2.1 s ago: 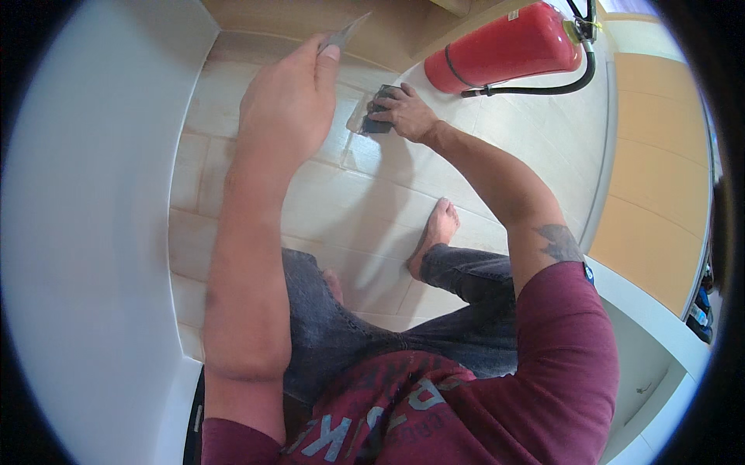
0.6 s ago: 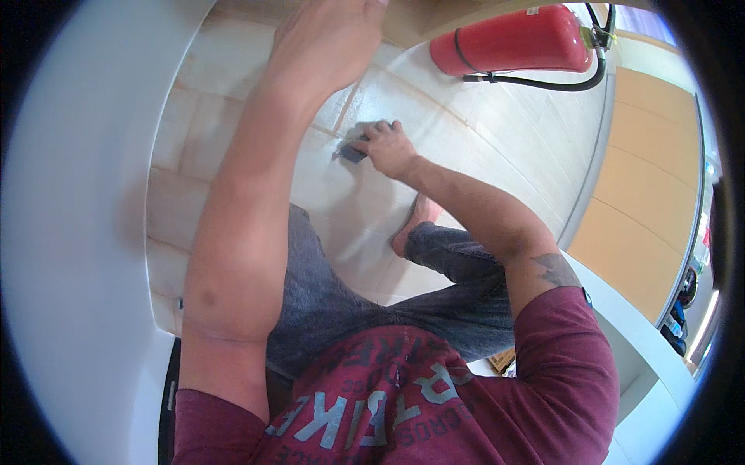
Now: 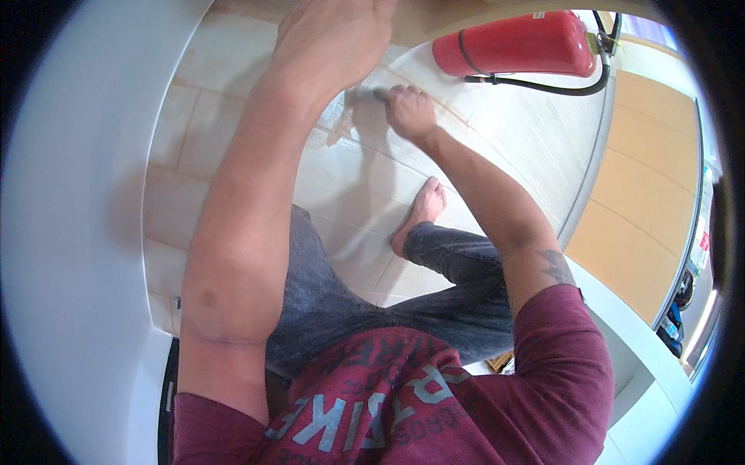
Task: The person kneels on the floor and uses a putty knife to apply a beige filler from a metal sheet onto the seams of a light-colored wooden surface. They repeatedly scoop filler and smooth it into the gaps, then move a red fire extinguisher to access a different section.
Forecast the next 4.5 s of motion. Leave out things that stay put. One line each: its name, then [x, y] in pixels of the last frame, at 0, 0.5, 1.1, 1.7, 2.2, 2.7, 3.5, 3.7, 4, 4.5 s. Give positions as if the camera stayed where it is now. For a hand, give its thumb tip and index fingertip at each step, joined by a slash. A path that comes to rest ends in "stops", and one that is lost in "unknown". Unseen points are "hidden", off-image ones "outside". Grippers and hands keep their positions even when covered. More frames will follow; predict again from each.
black putty scraper: [385, 96] [331, 154] [439, 186] [565, 239] [513, 281] [521, 304] [529, 301] stops
silver metal scraper: hidden hidden [426, 49] [362, 52] [348, 56] [347, 63] [317, 121] [316, 116] [300, 133] [297, 117]
left hand: outside outside outside/[416, 6] [362, 34]/[369, 36] [342, 71]/[333, 67] [339, 72]/[337, 65] [303, 121]/[316, 115] [314, 127]/[332, 115] [300, 144]/[316, 127] [293, 128]/[290, 118]
right hand: [392, 108]/[380, 95] [348, 162]/[341, 154] [513, 108]/[535, 32] [560, 251]/[563, 235] [516, 291]/[514, 280] [528, 315]/[518, 306] [541, 313]/[534, 304] [538, 310]/[529, 303] [537, 312]/[526, 307] [545, 308]/[531, 305]

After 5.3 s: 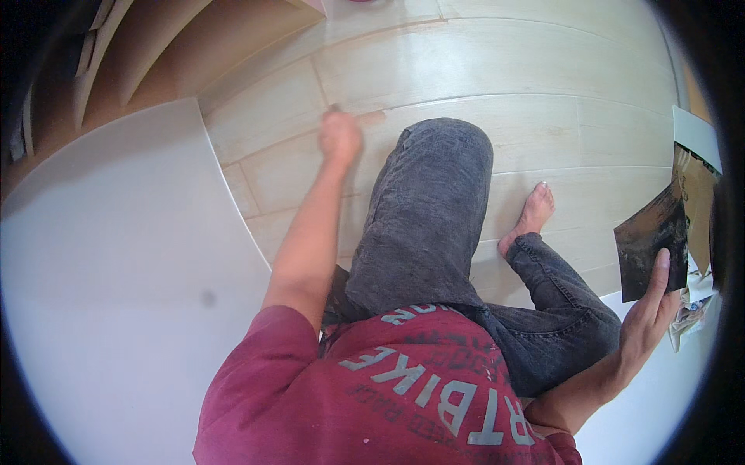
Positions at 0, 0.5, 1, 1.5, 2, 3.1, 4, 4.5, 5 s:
black putty scraper: [652, 246] [651, 240] [652, 238] [593, 173] [522, 31] [399, 107] [397, 203] [364, 339] [101, 326]
silver metal scraper: [334, 112] [336, 68] [346, 140] [583, 109] [352, 165] [351, 389] [354, 300] [330, 309] [213, 311]
left hand: [348, 120]/[341, 116] [332, 83]/[333, 65] [332, 153]/[345, 141] [486, 165]/[535, 121] [316, 159]/[329, 120] [321, 407]/[302, 387] [377, 326]/[356, 312] [270, 300]/[281, 257] [167, 315]/[180, 262]
right hand: [669, 257]/[652, 251] [666, 261]/[662, 244] [664, 262]/[663, 243] [637, 180]/[620, 155] [540, 55]/[490, 32] [421, 98]/[412, 118] [366, 181]/[346, 187] [408, 309]/[352, 391] [271, 377]/[114, 393]

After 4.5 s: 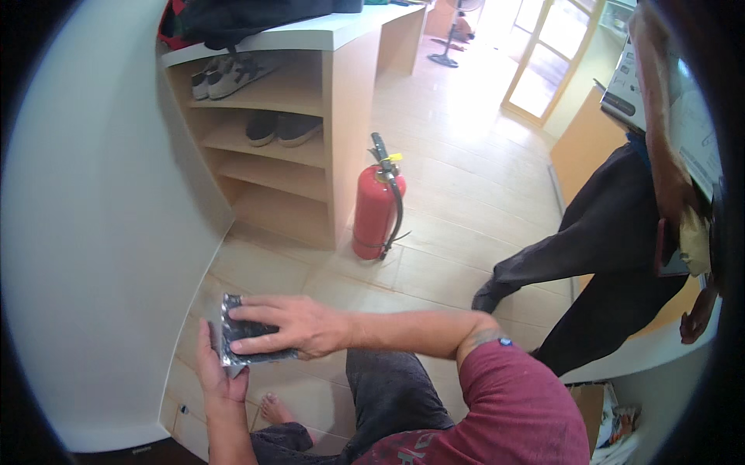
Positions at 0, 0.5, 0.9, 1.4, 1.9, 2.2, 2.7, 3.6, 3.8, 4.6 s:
black putty scraper: [256, 330] [247, 226] [491, 245] [551, 253] [641, 179] [660, 173] [641, 151] [659, 154] [647, 140] [653, 152]
silver metal scraper: [225, 355] [201, 281] [161, 151] [447, 11] [507, 32] [537, 37] [578, 66] [596, 80] [596, 81] [612, 93]
left hand: [203, 320]/[227, 308] [177, 261]/[205, 257] [159, 122]/[186, 137] outside/[445, 16] [502, 21]/[507, 32] [536, 27]/[538, 37] [578, 59]/[580, 67] [599, 78]/[600, 84] [598, 78]/[600, 85] [613, 89]/[615, 97]
right hand: [277, 345]/[236, 343] [274, 258]/[218, 230] [489, 256]/[491, 254] [559, 245]/[554, 257] [648, 177]/[646, 185] [665, 171]/[663, 178] [646, 151]/[645, 159] [659, 150]/[661, 158] [645, 137]/[648, 141] [653, 150]/[654, 155]

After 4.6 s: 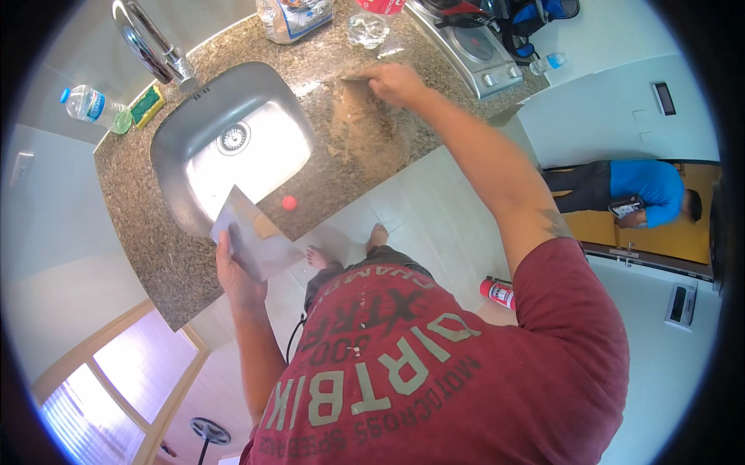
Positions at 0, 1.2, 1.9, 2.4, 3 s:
black putty scraper: [357, 80] [421, 119] [383, 117] [368, 91] [410, 80]
silver metal scraper: [254, 235] [367, 127] [340, 133] [340, 117] [330, 111]
left hand: [220, 235]/[236, 215] [343, 123]/[354, 120] [324, 117]/[313, 122] [322, 113]/[326, 106] [300, 113]/[307, 103]
right hand: [375, 86]/[363, 79] [442, 131]/[424, 112] [397, 99]/[395, 98] [383, 104]/[376, 96] [437, 98]/[424, 82]

